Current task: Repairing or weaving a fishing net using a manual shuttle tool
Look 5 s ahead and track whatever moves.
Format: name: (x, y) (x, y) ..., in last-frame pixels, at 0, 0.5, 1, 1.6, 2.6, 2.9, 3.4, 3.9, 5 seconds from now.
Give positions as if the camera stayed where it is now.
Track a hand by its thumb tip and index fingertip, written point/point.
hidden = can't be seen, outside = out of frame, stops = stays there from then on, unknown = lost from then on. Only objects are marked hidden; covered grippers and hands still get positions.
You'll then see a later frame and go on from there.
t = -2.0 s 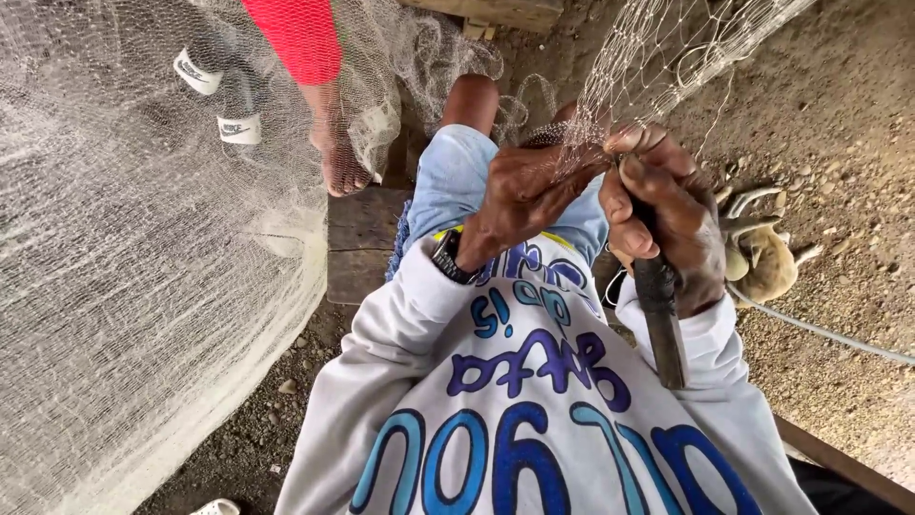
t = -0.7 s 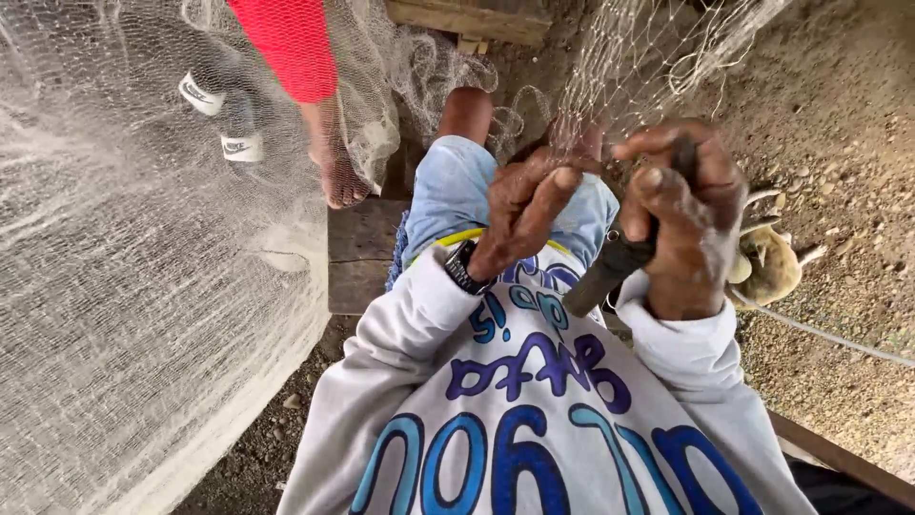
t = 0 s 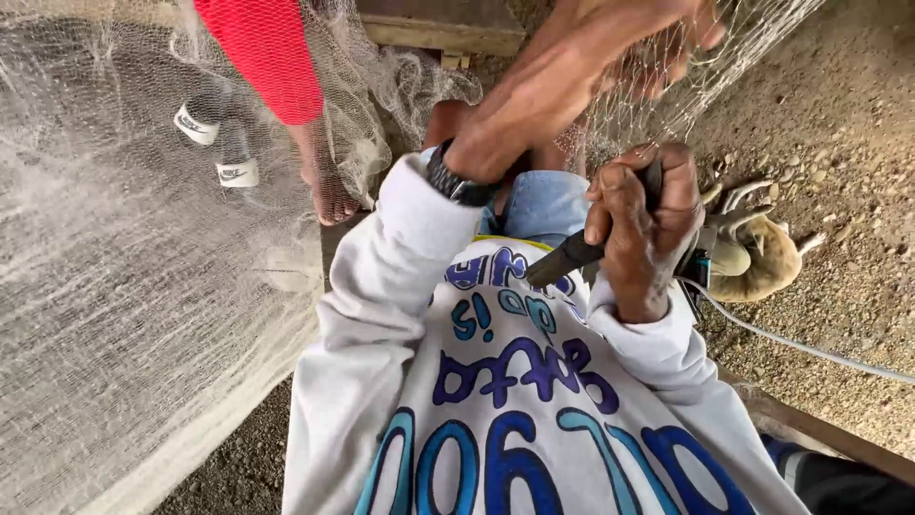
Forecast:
small knife with black-wrapped handle: (593, 240) (581, 217) (560, 222) (545, 229) (599, 290) (615, 264) (607, 255) (607, 255) (617, 258)
white wide-mesh fishing net: (683, 72) (635, 63) (617, 61) (612, 61) (586, 65) (592, 62) (595, 66) (586, 68) (591, 73)
left hand: (659, 9)/(692, 4) (525, 14)/outside (582, 143)/(579, 126) (564, 151)/(578, 118) (504, 192)/(546, 175) (519, 187)/(556, 166) (530, 179)/(559, 159) (536, 177)/(558, 159) (547, 167)/(554, 161)
right hand: (615, 172)/(629, 170) (624, 157)/(625, 160) (592, 162)/(590, 163) (575, 163)/(568, 161) (607, 208)/(581, 191) (600, 171)/(579, 152) (591, 168)/(572, 138) stops

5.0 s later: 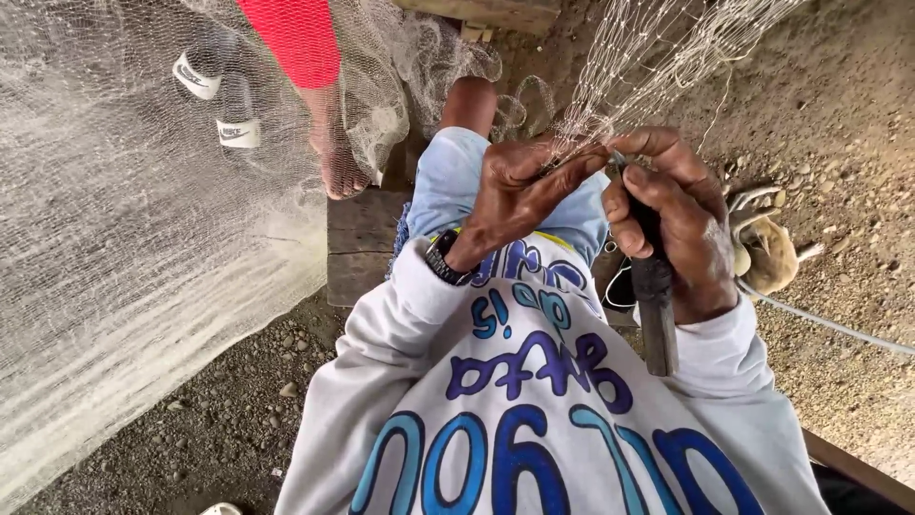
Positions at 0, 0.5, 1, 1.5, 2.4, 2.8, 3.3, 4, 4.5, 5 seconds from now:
small knife with black-wrapped handle: (650, 269) (667, 272) (652, 273) (663, 274) (651, 276) (652, 277) (683, 247) (653, 277) (656, 277) (659, 288)
left hand: (588, 166)/(598, 161) (592, 174)/(600, 159) (590, 169)/(600, 164) (592, 172)/(602, 173) (584, 182)/(584, 196) (594, 181)/(598, 184) (589, 189)/(597, 187) (598, 173)/(606, 180) (600, 169)/(610, 181) (559, 184)/(598, 174)
right hand: (633, 173)/(618, 143) (653, 171)/(638, 144) (633, 176)/(615, 143) (642, 177)/(622, 148) (631, 182)/(615, 153) (630, 179)/(614, 154) (671, 145)/(666, 123) (629, 180)/(612, 152) (630, 177)/(614, 152) (637, 190)/(634, 182)

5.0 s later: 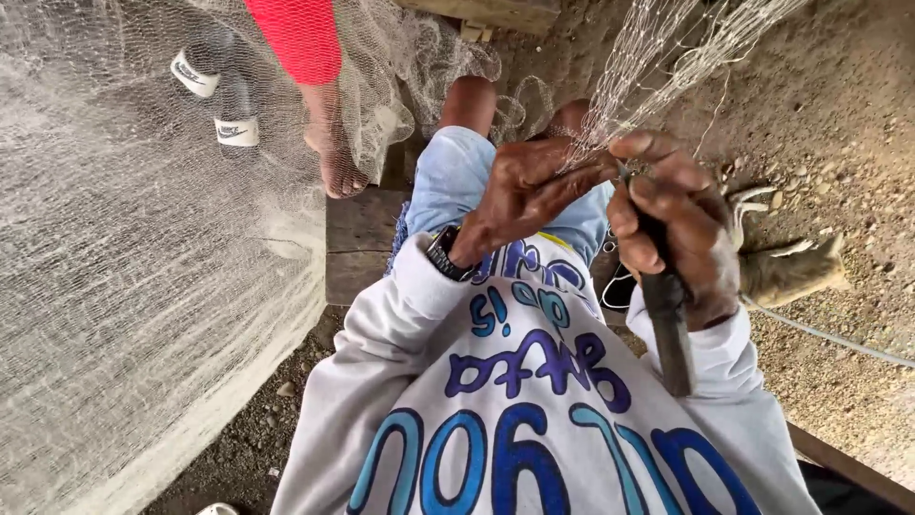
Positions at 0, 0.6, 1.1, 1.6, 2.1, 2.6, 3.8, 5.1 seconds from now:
white wide-mesh fishing net: (666, 69) (670, 71) (670, 73) (666, 74) (662, 75) (659, 73) (668, 74) (685, 69)
left hand: (560, 179)/(599, 170) (567, 179)/(602, 156) (601, 174)/(601, 162) (606, 167)/(596, 189) (603, 166)/(597, 187) (603, 171)/(585, 198) (599, 173)/(602, 179) (604, 183)/(613, 162)
right hand: (638, 185)/(635, 177) (628, 185)/(612, 153) (629, 177)/(615, 153) (629, 178)/(612, 156) (626, 179)/(612, 152) (627, 173)/(612, 147) (631, 184)/(612, 153) (644, 191)/(632, 159)

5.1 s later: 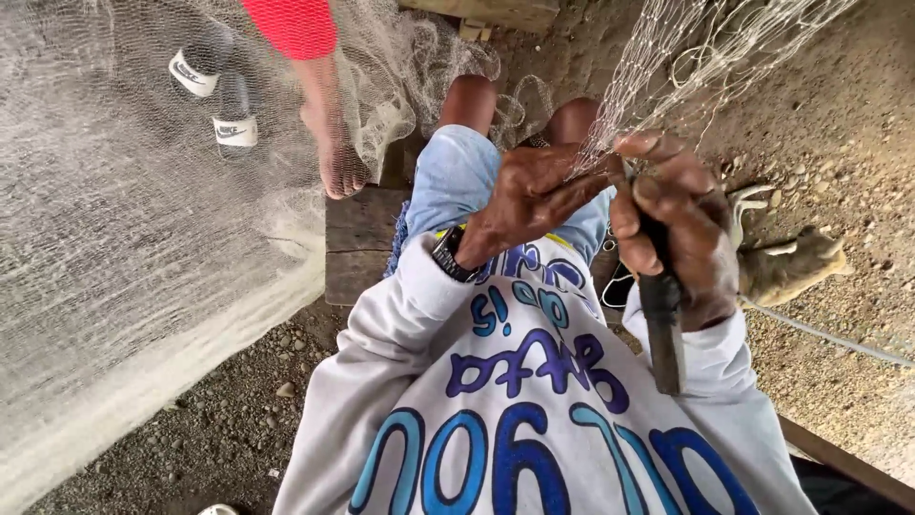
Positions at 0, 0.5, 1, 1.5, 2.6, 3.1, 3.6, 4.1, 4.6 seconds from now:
small knife with black-wrapped handle: (658, 283) (654, 283) (652, 282) (655, 283) (656, 287) (638, 271) (641, 266) (650, 267) (707, 232)
white wide-mesh fishing net: (686, 69) (692, 72) (689, 75) (682, 73) (647, 54) (659, 52) stops
left hand: (604, 183)/(613, 162) (611, 176)/(595, 196) (608, 175)/(587, 201) (606, 174)/(559, 206) (567, 154)/(580, 135) (572, 155)/(577, 140) (583, 152)/(580, 139) (582, 155)/(580, 142) (582, 167)/(561, 176)
right hand: (645, 190)/(632, 158) (637, 184)/(615, 154) (635, 183)/(616, 156) (638, 178)/(618, 150) (666, 188)/(651, 177) (625, 173)/(602, 136) (628, 167)/(604, 131) (628, 163)/(610, 135) (735, 113)/(714, 69)

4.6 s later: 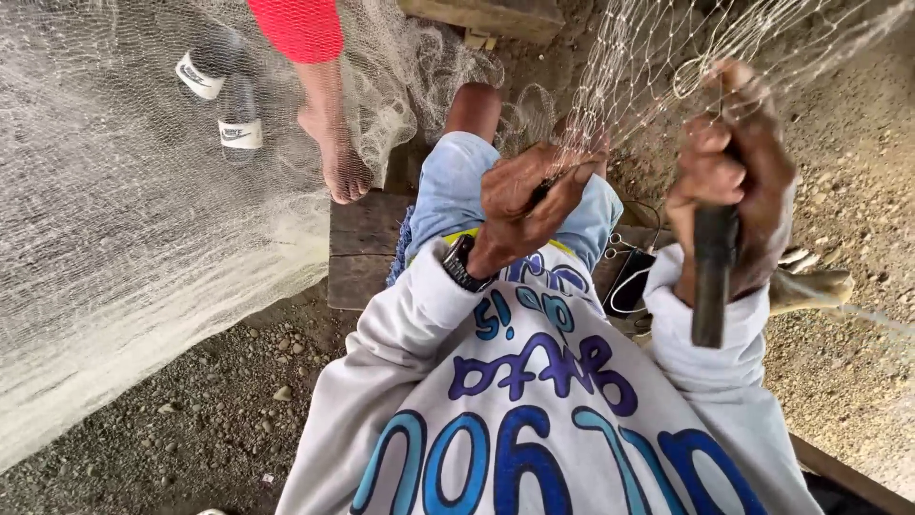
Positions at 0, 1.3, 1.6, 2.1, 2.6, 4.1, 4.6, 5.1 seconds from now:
small knife with black-wrapped handle: (713, 236) (637, 234) (607, 221) (597, 228) (582, 220) (629, 313) (612, 304) (632, 278)
white wide-mesh fishing net: (666, 64) (756, 62) (672, 61) (670, 67) (694, 75) (633, 59) (633, 62) (649, 66)
left hand: (589, 171)/(568, 179) (571, 129)/outside (591, 77)/(560, 126) (600, 121)/(590, 155) (621, 36)/(644, 64) (576, 178)/(585, 165) (579, 179)/(583, 162) (560, 176)/(576, 161)
right hand: (742, 118)/(721, 75) (699, 169)/(696, 185) (653, 156)/(644, 168) (636, 161)/(630, 171) (616, 182)/(616, 193) (675, 218)/(637, 223) (626, 238)/(599, 226) (627, 193)/(611, 151)

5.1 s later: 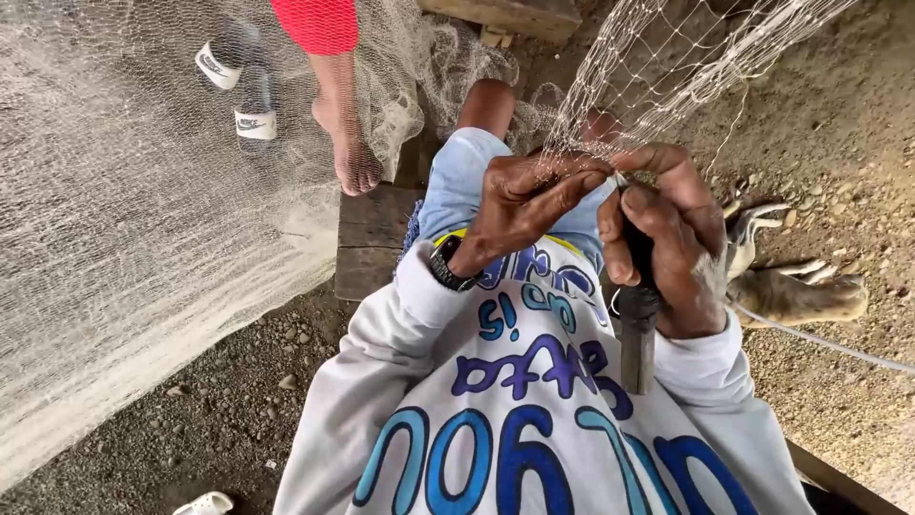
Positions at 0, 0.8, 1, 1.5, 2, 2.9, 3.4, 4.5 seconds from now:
small knife with black-wrapped handle: (638, 286) (640, 288) (641, 285) (655, 288) (662, 285) (650, 285) (650, 286) (662, 291)
left hand: (570, 180)/(586, 166) (598, 194)/(606, 170) (594, 195)/(603, 171) (596, 185)/(604, 175) (505, 233)/(587, 170) (602, 177)/(610, 184) (598, 177)/(608, 178) (603, 179)/(613, 186)
right hand: (636, 201)/(622, 158) (636, 197)/(624, 166) (637, 193)/(626, 163) (644, 188)/(629, 160) (649, 185)/(640, 163) (637, 196)/(618, 165) (633, 192)/(616, 167) (648, 195)/(626, 162)

